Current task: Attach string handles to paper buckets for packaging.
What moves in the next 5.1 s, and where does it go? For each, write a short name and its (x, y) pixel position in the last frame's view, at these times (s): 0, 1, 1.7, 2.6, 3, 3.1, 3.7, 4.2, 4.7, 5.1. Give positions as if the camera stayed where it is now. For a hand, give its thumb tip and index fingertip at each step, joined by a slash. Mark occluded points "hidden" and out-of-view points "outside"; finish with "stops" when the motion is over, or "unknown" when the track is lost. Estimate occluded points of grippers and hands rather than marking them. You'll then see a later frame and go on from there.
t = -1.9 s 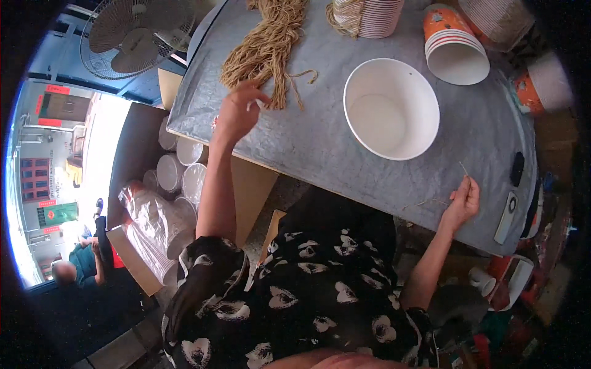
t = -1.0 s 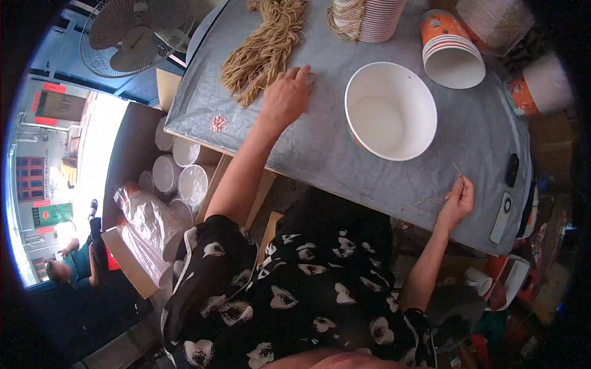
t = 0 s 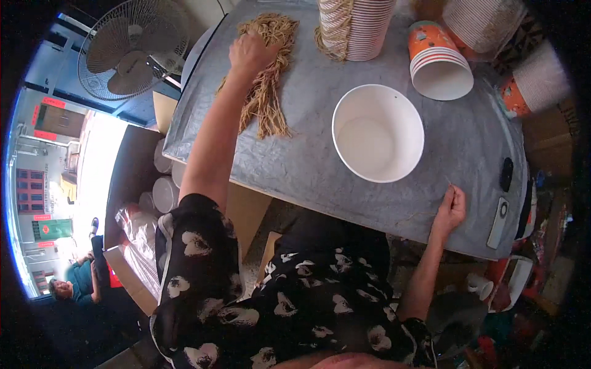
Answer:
bundle of tan strings: (265, 72) (220, 31) (180, 38) (267, 75) (257, 82) (263, 81) (263, 81) (259, 75) stops
left hand: (281, 44)/(257, 39) (172, 5)/outside outside (251, 90)/(236, 83) (214, 106)/(210, 101) (212, 109)/(205, 100) (260, 131)/(252, 127) (279, 123)/(277, 120) (286, 121)/(277, 121) (295, 119)/(276, 118)

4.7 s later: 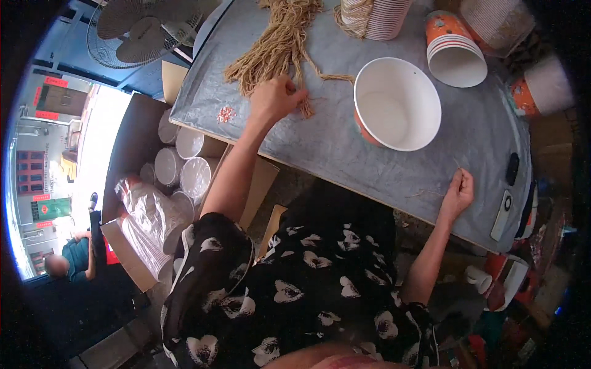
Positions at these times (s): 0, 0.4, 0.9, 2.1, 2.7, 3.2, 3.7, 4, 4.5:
bundle of tan strings: (277, 44) (279, 46) (278, 57) stops
single tan string: (455, 176) (455, 177) (454, 176) (435, 170) (411, 182) (403, 179) (412, 168) (391, 174) (379, 176)
left hand: (299, 91)/(290, 90) (309, 89)/(290, 87) (300, 122)/(306, 121) (333, 167)/(343, 160) (394, 182)/(391, 179) (384, 174)/(385, 170) (353, 163)/(366, 157) (352, 178)/(363, 171) (349, 182)/(362, 174)
right hand: (459, 171)/(459, 168) (459, 171)/(459, 168) (458, 172)/(458, 168) (445, 171)/(442, 167) (416, 185)/(413, 181) (413, 181)/(410, 180) (420, 166)/(420, 168) (399, 174)/(400, 177) (388, 174)/(393, 177)

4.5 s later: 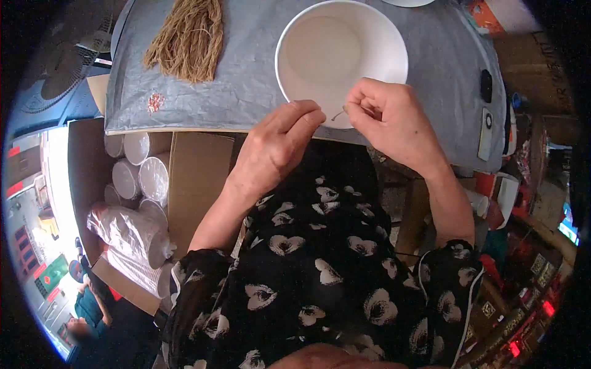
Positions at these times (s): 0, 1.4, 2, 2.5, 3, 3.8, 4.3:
orange and white paper bucket: (341, 65) (339, 60) (323, 36) (329, 38) (318, 32) (302, 23) (302, 23)
single tan string: (342, 113) (338, 111) (361, 47) (374, 38) (357, 63) (349, 106) (348, 106)
left hand: (307, 130)/(320, 117) (310, 124)/(329, 115) (331, 65)/(331, 57) (345, 64)/(350, 60) (322, 54)/(331, 37) (340, 112)/(346, 101) (332, 105)/(343, 97)
right hand: (352, 109)/(359, 111) (347, 106)/(351, 105) (357, 77)/(363, 60) (355, 62)/(370, 52) (368, 72)/(370, 70) (371, 114)/(359, 113) (352, 120)/(351, 118)

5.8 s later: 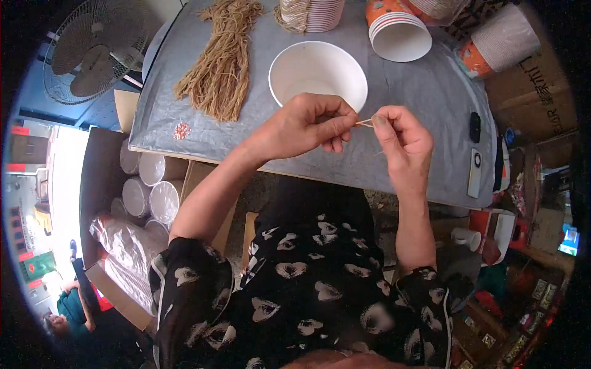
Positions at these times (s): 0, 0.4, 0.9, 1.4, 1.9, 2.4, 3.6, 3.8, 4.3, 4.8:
single tan string: (365, 123) (361, 127) (355, 127) (353, 128) (347, 125) (346, 119) (342, 121) (343, 121) (345, 125) (338, 121)
left hand: (353, 120)/(352, 130) (348, 130)/(348, 133) (341, 133)/(344, 130) (340, 129)/(341, 128) (340, 131)/(337, 123) (332, 121)/(331, 120) (336, 122)/(336, 117) (338, 124)/(339, 120) (340, 129)/(340, 125) (332, 124)/(333, 123)
right hand: (378, 118)/(375, 122) (373, 119)/(368, 124) (367, 112)/(362, 114) (362, 113)/(358, 114) (353, 117)/(350, 122) (373, 102)/(361, 101) (345, 128)/(350, 125) (348, 125)/(349, 126) (350, 125)/(348, 127) (345, 119)/(336, 118)

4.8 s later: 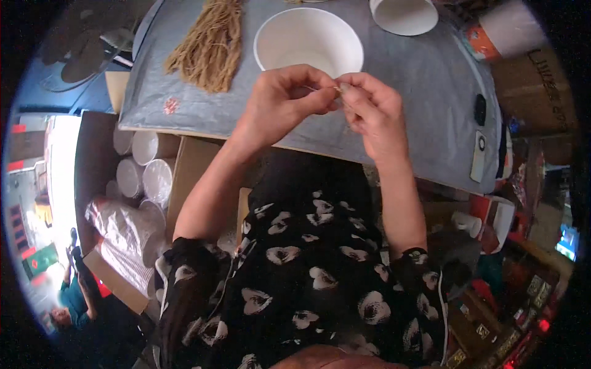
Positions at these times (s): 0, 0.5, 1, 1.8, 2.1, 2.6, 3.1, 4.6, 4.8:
single tan string: (337, 89) (336, 100) (344, 101) (344, 91) (341, 92) (342, 90) (345, 88) (395, 96) (395, 94)
left hand: (330, 91)/(332, 90) (332, 99)/(327, 97) (331, 96)/(328, 93) (335, 96)/(337, 90) (332, 92)/(334, 90) (333, 92)/(336, 90) (337, 92)/(338, 97) (329, 99)/(325, 88) (328, 98)/(322, 76)
right hand: (345, 87)/(336, 86) (340, 100)/(338, 98) (351, 91)/(342, 92) (352, 89)/(348, 90) (354, 87)/(346, 91) (351, 88)/(346, 90) (356, 81)/(351, 84) (429, 111)/(422, 106) (427, 108)/(419, 103)

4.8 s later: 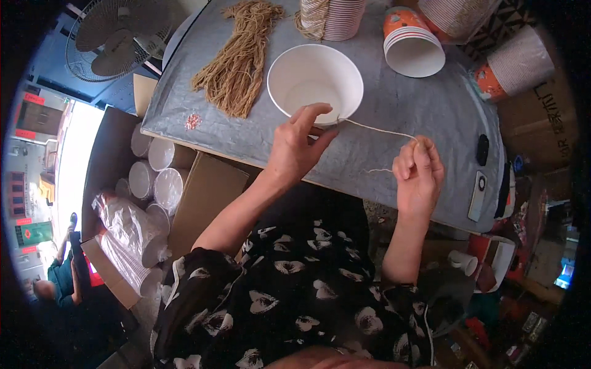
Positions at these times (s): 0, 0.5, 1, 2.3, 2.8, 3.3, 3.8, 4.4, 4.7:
orange and white paper bucket: (315, 86) (315, 86) (315, 86) (315, 86) (321, 84) (326, 76) stops
single tan string: (392, 133) (383, 141) (398, 137) (348, 155) (404, 97) (394, 62) (352, 66) (353, 84) (367, 92)
left hand: (334, 132)/(330, 112) (372, 186)/(373, 167) (314, 162)/(315, 163) (334, 163)/(333, 159) (284, 110)/(285, 99) (300, 113)/(293, 96) (252, 73)/(248, 44) (228, 64)/(227, 50) (168, 39)/(171, 31)
right hand: (421, 146)/(414, 141) (403, 152)/(396, 141) (417, 147)/(411, 139) (356, 160)/(357, 165) (433, 80)/(431, 78) (422, 48)/(419, 47) (366, 64)/(366, 63) (359, 82)/(359, 83) (381, 90)/(380, 93)

